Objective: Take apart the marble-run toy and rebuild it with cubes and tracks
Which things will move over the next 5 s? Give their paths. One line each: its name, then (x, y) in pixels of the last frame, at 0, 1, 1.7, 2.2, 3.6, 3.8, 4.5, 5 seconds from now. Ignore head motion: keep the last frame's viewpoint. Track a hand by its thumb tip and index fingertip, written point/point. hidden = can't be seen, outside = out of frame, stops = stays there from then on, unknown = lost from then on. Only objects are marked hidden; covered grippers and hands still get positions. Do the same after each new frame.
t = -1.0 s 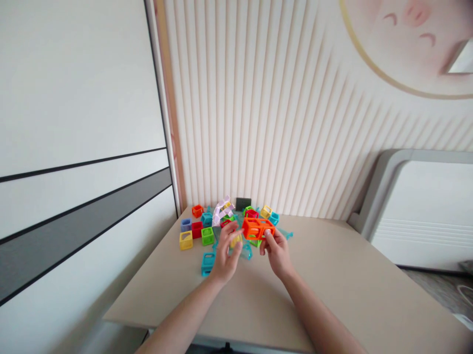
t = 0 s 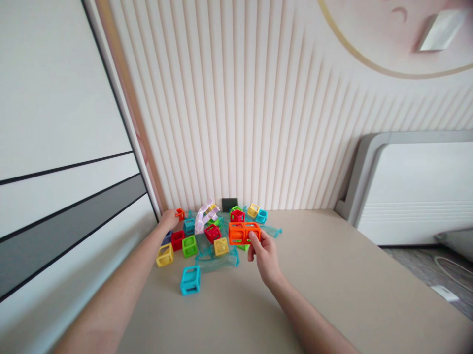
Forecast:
orange two-cube block: (244, 233) (240, 237) (254, 228) (256, 232) (250, 236) (249, 237) (244, 237) (243, 236)
orange cube: (180, 214) (177, 208) (222, 236) (228, 257) (225, 245) (226, 246) (218, 248) (219, 251)
left hand: (183, 217)/(181, 212) (185, 210)/(179, 208) (229, 239)/(225, 227) (233, 243)/(233, 243) (225, 252)/(227, 237) (226, 253)/(228, 235) (234, 251)/(220, 228) (232, 251)/(222, 235)
right hand: (250, 231)/(248, 238) (246, 234)/(245, 240) (262, 226)/(260, 232) (263, 226)/(261, 233) (256, 229)/(256, 237) (254, 230)/(254, 237) (251, 237)/(249, 241) (251, 237)/(247, 228)

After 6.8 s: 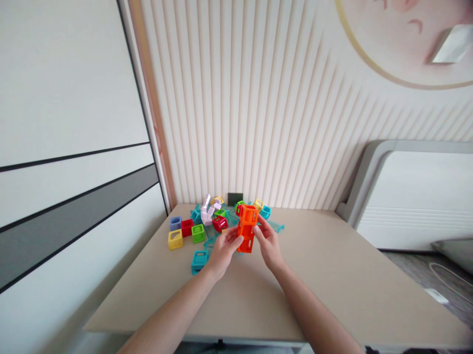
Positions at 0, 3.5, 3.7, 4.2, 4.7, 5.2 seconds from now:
orange two-cube block: (248, 221) (324, 198) stops
orange cube: (245, 244) (321, 209) stops
left hand: (243, 235)/(241, 227) (256, 278)/(275, 278) (256, 276)/(271, 274) (256, 284)/(263, 284) (190, 214)/(190, 212) (186, 228)/(190, 226)
right hand: (254, 226)/(253, 212) (301, 212)/(302, 205) (276, 215)/(274, 209) (252, 235)/(247, 231) (224, 224)/(223, 219) (218, 226)/(218, 225)

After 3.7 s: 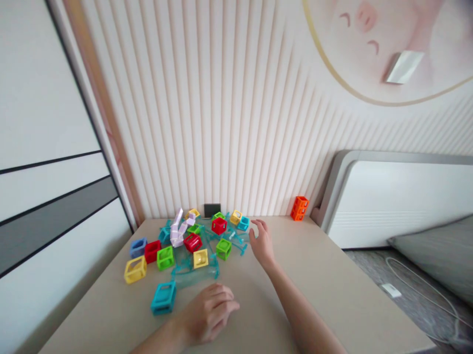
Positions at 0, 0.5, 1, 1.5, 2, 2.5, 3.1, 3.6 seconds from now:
red cube: (193, 243) (193, 243) (193, 243) (190, 241) (193, 240) (196, 238) (205, 260) (195, 269)
red cube: (152, 252) (152, 252) (155, 249) (157, 247) (159, 248) (160, 246) (158, 247) (164, 250)
left hand: (227, 311)/(244, 308) (226, 321)/(235, 319) (153, 238)/(155, 233) (151, 253)/(156, 249) (151, 254)/(156, 249) (153, 254)/(159, 246) (157, 251)/(161, 248) (161, 255)/(165, 253)
right hand: (253, 229)/(252, 221) (227, 255)/(222, 250) (195, 246)/(195, 239) (189, 248)/(189, 245) (196, 243)/(195, 244) (199, 239)/(199, 242) (208, 262)/(206, 266) (198, 269)/(195, 271)

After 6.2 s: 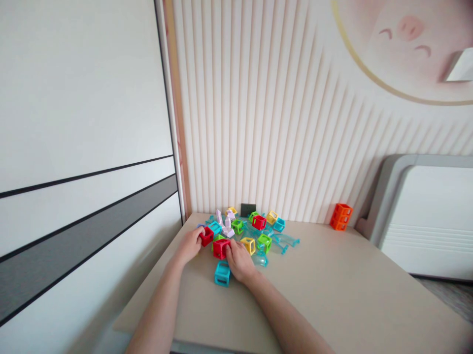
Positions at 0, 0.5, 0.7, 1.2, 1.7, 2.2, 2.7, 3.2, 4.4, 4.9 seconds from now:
red cube: (221, 249) (220, 251) (221, 254) (232, 245) (229, 246) (228, 243) (226, 244) (226, 243) (262, 244) (262, 250)
red cube: (206, 236) (208, 235) (209, 236) (209, 235) (209, 234) (209, 235) (209, 235) (205, 227) (250, 234) (247, 242)
turquoise cube: (214, 228) (217, 229) (218, 230) (218, 229) (218, 229) (219, 232) (217, 235) stops
left hand: (198, 238)/(204, 239) (202, 237)/(206, 240) (202, 238)/(208, 238) (203, 237)/(208, 240) (203, 237)/(210, 238) (204, 236)/(209, 237) (204, 236)/(210, 235) (197, 234)/(205, 227) (247, 237)/(255, 231) (246, 242)/(244, 233)
right hand: (227, 245)/(225, 251) (226, 249)/(221, 241) (225, 251)/(223, 250) (235, 245)/(233, 234) (234, 247)/(225, 247) (233, 241)/(218, 229) (228, 243)/(218, 236) (227, 244)/(221, 238) (262, 247)/(258, 232) (262, 256)/(257, 237)

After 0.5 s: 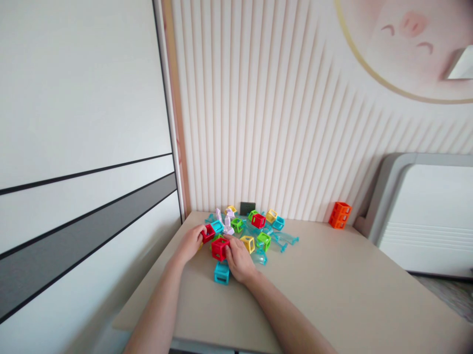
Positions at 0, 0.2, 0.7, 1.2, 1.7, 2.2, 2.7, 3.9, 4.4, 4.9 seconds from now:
red cube: (220, 249) (220, 251) (232, 242) (229, 244) (228, 240) (226, 242) (226, 240) (262, 242) (262, 247) (265, 245)
red cube: (208, 233) (209, 234) (209, 233) (209, 232) (208, 233) (209, 233) (204, 225) (250, 231) (247, 239) (249, 244)
left hand: (202, 235)/(206, 238) (202, 235)/(208, 236) (203, 235)/(208, 238) (203, 235)/(210, 235) (203, 234)/(209, 234) (204, 234)/(210, 233) (196, 232)/(204, 225) (247, 235)/(255, 229) (246, 239)/(244, 230) (249, 244)/(252, 240)
right hand: (226, 246)/(221, 239) (225, 249)/(223, 248) (235, 242)/(233, 232) (234, 245)/(225, 244) (233, 239)/(218, 227) (228, 240)/(218, 233) (227, 241)/(221, 236) (262, 244)/(258, 229) (262, 254)/(257, 235) (261, 247)/(262, 231)

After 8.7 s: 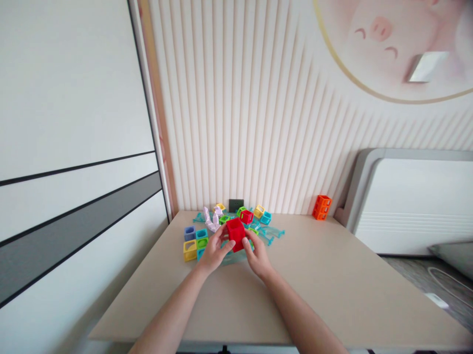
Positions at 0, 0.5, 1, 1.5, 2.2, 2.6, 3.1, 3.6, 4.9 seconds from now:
red cube: (235, 229) (239, 228) (237, 228) (237, 227) (232, 224) (234, 225) (243, 234) stops
red cube: (247, 217) (247, 217) (247, 217) (247, 217) (246, 213) (249, 210) (258, 219) (253, 227) (249, 223)
left hand: (234, 239)/(233, 224) (234, 239)/(233, 225) (234, 238)/(232, 222) (234, 237)/(232, 222) (227, 230)/(224, 218) (229, 231)/(226, 220) (234, 235)/(235, 226) (236, 235)/(237, 227) (241, 242)/(238, 230)
right hand: (243, 238)/(238, 234) (246, 234)/(239, 242) (242, 239)/(238, 228) (242, 238)/(237, 230) (243, 218)/(247, 210) (248, 215)/(254, 204) (262, 224)/(263, 212) (256, 228)/(253, 216) (251, 231)/(250, 220)

